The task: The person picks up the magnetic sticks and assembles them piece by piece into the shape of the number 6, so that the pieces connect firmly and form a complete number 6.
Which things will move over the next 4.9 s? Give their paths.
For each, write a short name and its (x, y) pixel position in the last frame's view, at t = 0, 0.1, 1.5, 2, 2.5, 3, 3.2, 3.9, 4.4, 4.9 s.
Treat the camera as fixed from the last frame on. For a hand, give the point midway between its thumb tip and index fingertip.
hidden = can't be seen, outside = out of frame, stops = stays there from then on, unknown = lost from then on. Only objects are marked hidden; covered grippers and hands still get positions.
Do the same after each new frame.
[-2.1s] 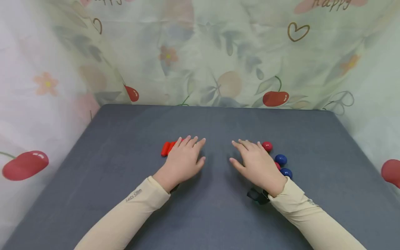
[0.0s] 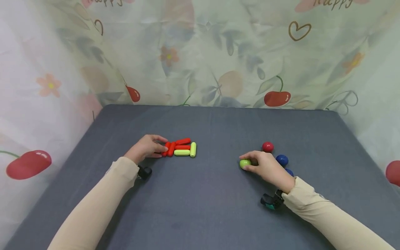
red magnetic stick: (166, 149) (166, 149) (176, 133) (205, 139) (214, 151) (215, 157) stops
left hand: (170, 144) (170, 144) (179, 130) (206, 137) (213, 151) (214, 157) stops

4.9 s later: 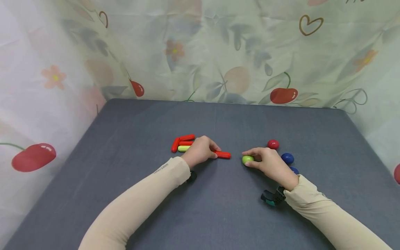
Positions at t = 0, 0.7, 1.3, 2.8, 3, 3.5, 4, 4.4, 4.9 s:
lime green magnetic ball: (248, 160) (237, 156) stops
right hand: (243, 158) (233, 153) (232, 153) (234, 151) (241, 147) (279, 145) (291, 163) (286, 171) (285, 172)

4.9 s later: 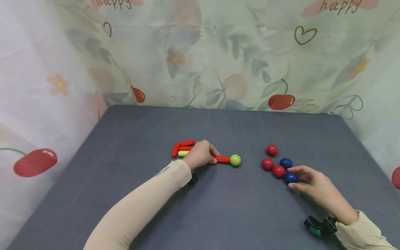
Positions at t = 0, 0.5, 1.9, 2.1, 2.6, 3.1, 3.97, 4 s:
blue magnetic ball: (291, 178) (291, 178) (278, 161) (267, 157) (240, 161) (229, 171) (228, 176) (228, 176)
right hand: (284, 176) (284, 175) (272, 159) (261, 156) (236, 160) (226, 171) stops

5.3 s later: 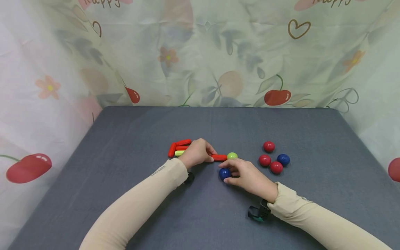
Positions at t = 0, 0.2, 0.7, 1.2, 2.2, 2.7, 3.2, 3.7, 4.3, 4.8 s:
blue magnetic ball: (225, 174) (224, 174) (224, 174) (224, 174) (224, 174) (224, 174) (225, 174) (225, 174) (214, 159) (206, 153)
left hand: (214, 157) (214, 157) (215, 158) (215, 157) (217, 153) (228, 164) (227, 171) (228, 172) (217, 157) (208, 151)
right hand: (221, 172) (224, 165) (229, 152) (228, 156) stops

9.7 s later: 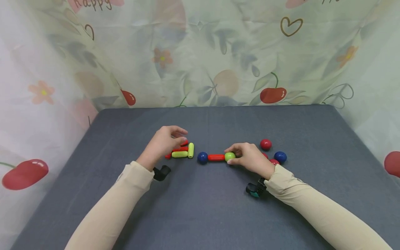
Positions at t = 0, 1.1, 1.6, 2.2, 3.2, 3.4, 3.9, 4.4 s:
red magnetic stick: (168, 156) (169, 151) (169, 151) (167, 145) (193, 158) (197, 164) (200, 172) (201, 171)
left hand: (188, 137) (173, 146) (173, 146) (171, 141) (196, 153) (199, 159) (202, 167) (202, 166)

